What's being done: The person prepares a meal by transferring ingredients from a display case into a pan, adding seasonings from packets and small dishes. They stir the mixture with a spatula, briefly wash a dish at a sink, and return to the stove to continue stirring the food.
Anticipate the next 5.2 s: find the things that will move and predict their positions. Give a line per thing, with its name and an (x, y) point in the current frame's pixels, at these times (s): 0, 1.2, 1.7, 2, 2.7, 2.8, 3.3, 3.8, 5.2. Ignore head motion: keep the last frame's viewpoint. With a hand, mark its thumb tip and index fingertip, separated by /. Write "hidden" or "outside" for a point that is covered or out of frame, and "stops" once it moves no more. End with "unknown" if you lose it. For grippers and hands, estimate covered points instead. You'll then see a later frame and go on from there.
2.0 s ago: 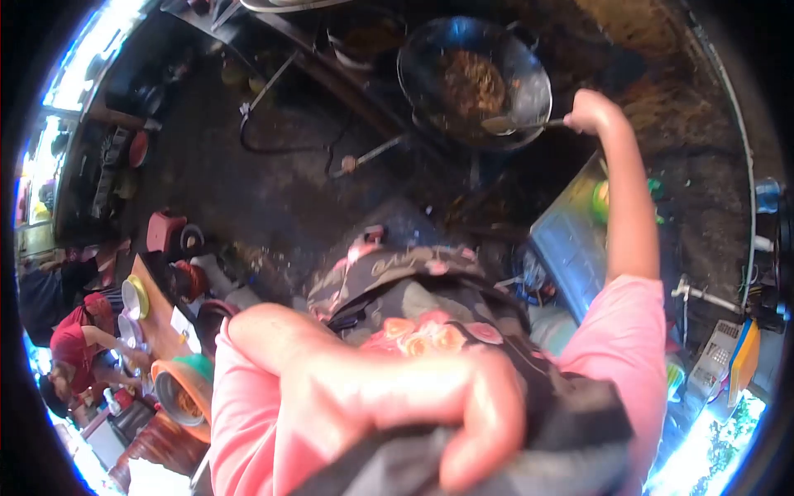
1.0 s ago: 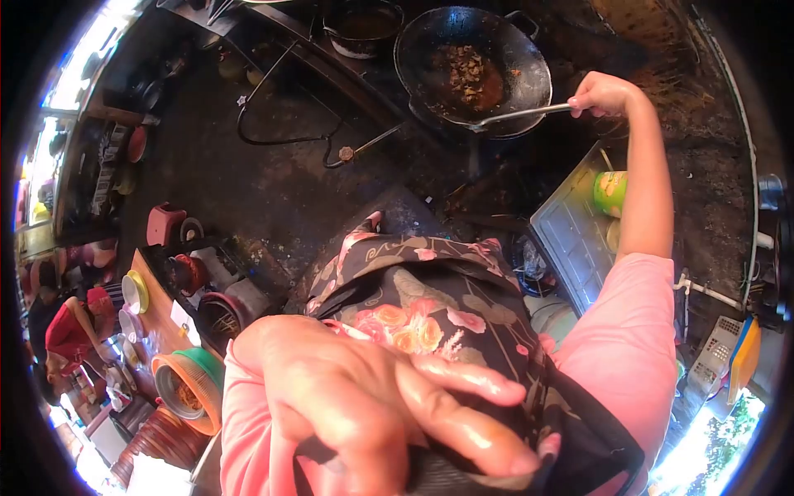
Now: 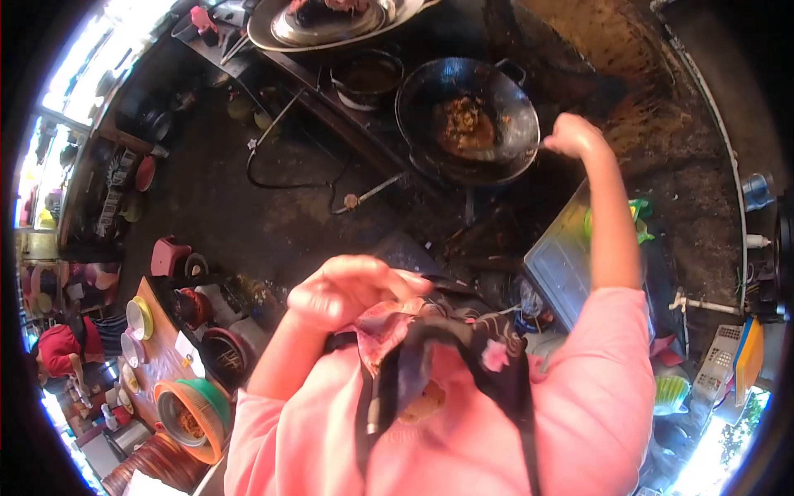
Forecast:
long metal spatula: (519, 154) (513, 125) (508, 115) (494, 148) (517, 144) (524, 158) (519, 161) (504, 163) (480, 144)
left hand: (348, 301)/(378, 272) (308, 319)/(305, 318) (309, 321)/(305, 319) (320, 319)/(312, 316) (321, 318)/(312, 318) (322, 322)/(313, 321) (313, 323)/(309, 321) (319, 322)/(313, 322) (322, 309)/(317, 306)
right hand: (546, 143)/(557, 142) (542, 129)/(545, 127) (550, 125)/(551, 124) (532, 150)/(540, 150) (554, 126)/(558, 125) (552, 138)/(559, 141) (550, 145)/(557, 141) (544, 148)/(547, 146) (507, 169)/(512, 169)

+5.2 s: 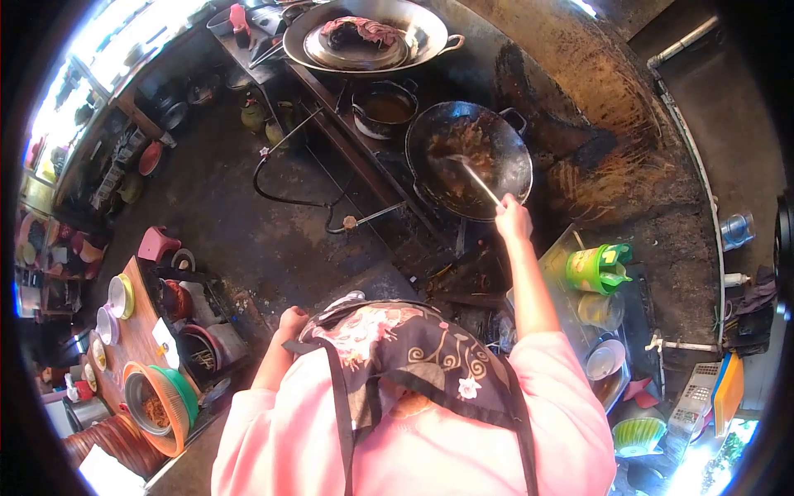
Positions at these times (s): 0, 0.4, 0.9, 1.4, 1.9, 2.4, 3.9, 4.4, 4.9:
long metal spatula: (479, 181) (479, 172) (486, 193) (498, 169) (469, 157) (512, 230) (483, 194) (496, 165) (486, 164)
left hand: (308, 320)/(303, 317) (298, 331)/(295, 329) (305, 330)/(303, 327) (296, 334)/(292, 332) (301, 330)/(298, 328) (310, 325)/(305, 322) (305, 320)/(303, 317) stops
right hand: (500, 206)/(505, 206) (495, 201)/(500, 200) (509, 220)/(517, 216) (523, 179)/(529, 179) (488, 184)/(490, 182) (539, 262)/(538, 252) (515, 186)/(524, 188) (519, 167)/(524, 166) (508, 179)/(512, 182)

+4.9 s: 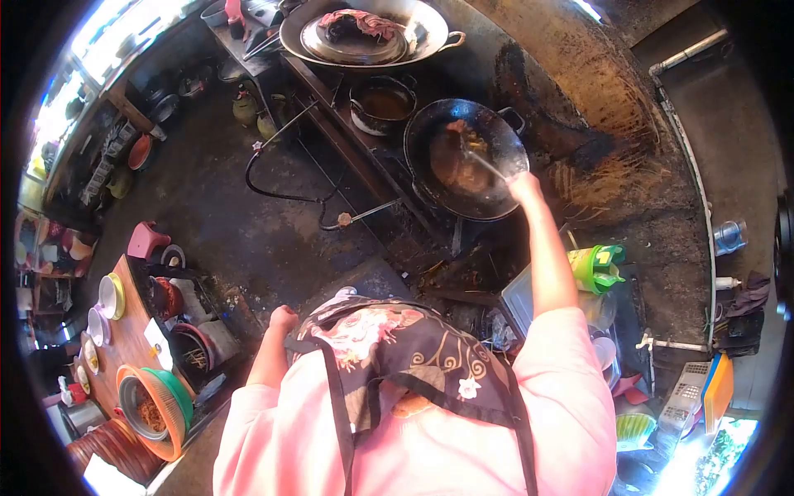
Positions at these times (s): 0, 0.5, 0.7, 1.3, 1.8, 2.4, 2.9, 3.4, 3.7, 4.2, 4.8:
long metal spatula: (485, 164) (494, 180) (484, 197) (496, 174) (505, 163) (470, 184) (490, 216) (489, 187) (487, 203) (479, 220) (479, 220)
left hand: (296, 320)/(293, 317) (305, 320)/(300, 317) (302, 325)/(298, 322) (301, 329)/(296, 327) (304, 331)/(299, 328) (310, 318)/(304, 314) (310, 318)/(305, 315) (309, 325)/(303, 321) (308, 326)/(304, 322) (334, 317)/(329, 310) (330, 347)/(323, 346)
right hand: (507, 180)/(511, 183) (531, 182)/(535, 178) (515, 192)/(522, 188) (521, 185)/(523, 184) (537, 173)/(537, 171) (492, 220)/(491, 210) (506, 251)/(512, 244) (504, 219)/(507, 213) (498, 242)/(503, 234) (487, 280)/(475, 285) (461, 335)/(461, 336)

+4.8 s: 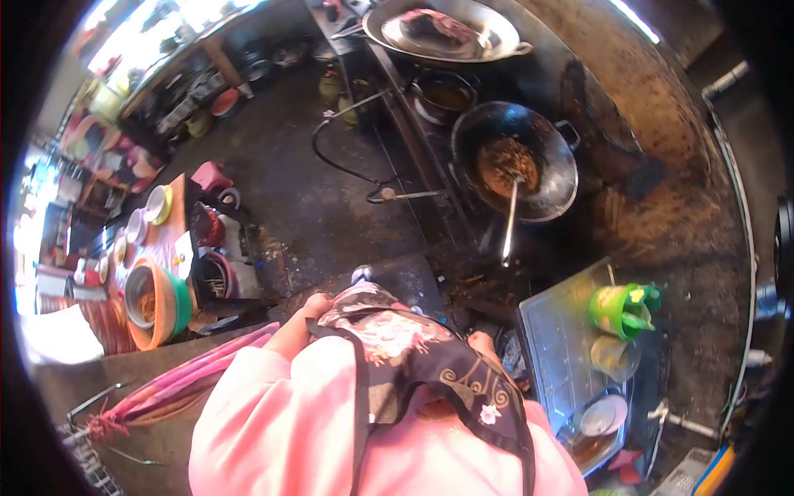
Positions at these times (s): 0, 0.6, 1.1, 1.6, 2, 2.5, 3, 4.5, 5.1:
long metal spatula: (511, 217) (511, 217) (510, 195) (520, 172) (553, 181) (536, 198) (539, 200) (523, 185) (546, 200)
left hand: (334, 305)/(329, 303) (309, 292)/(306, 291) (275, 291)/(274, 289) (308, 280)/(307, 277) (319, 280)/(318, 281) (335, 283)/(332, 280) (342, 284)/(334, 283) (346, 268)/(344, 268) (341, 280)/(336, 277)
right hand: (468, 339)/(468, 341) (509, 289)/(496, 296) (505, 224)/(518, 219) (545, 186)/(548, 192) (580, 191)/(588, 194) (570, 201)/(576, 201) (576, 194)/(578, 196) (537, 212)/(541, 211) (561, 229)/(565, 226)

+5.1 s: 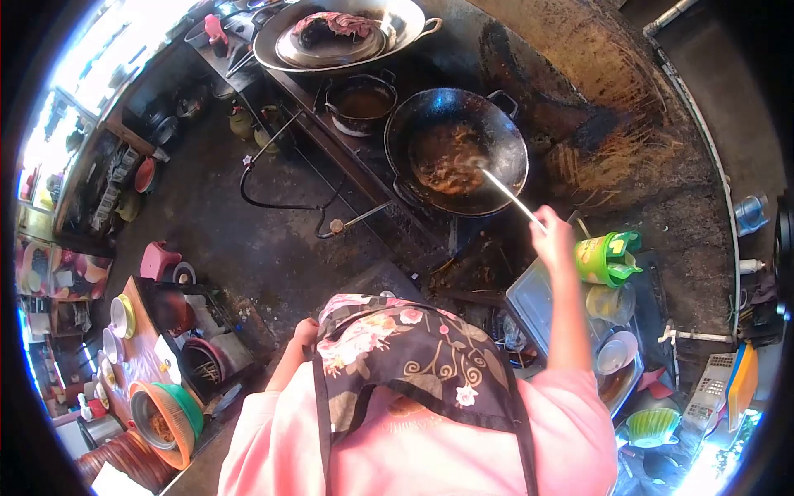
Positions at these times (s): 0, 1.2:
long metal spatula: (507, 193) (517, 170)
right hand: (533, 224)/(536, 219) (548, 163)/(554, 160)

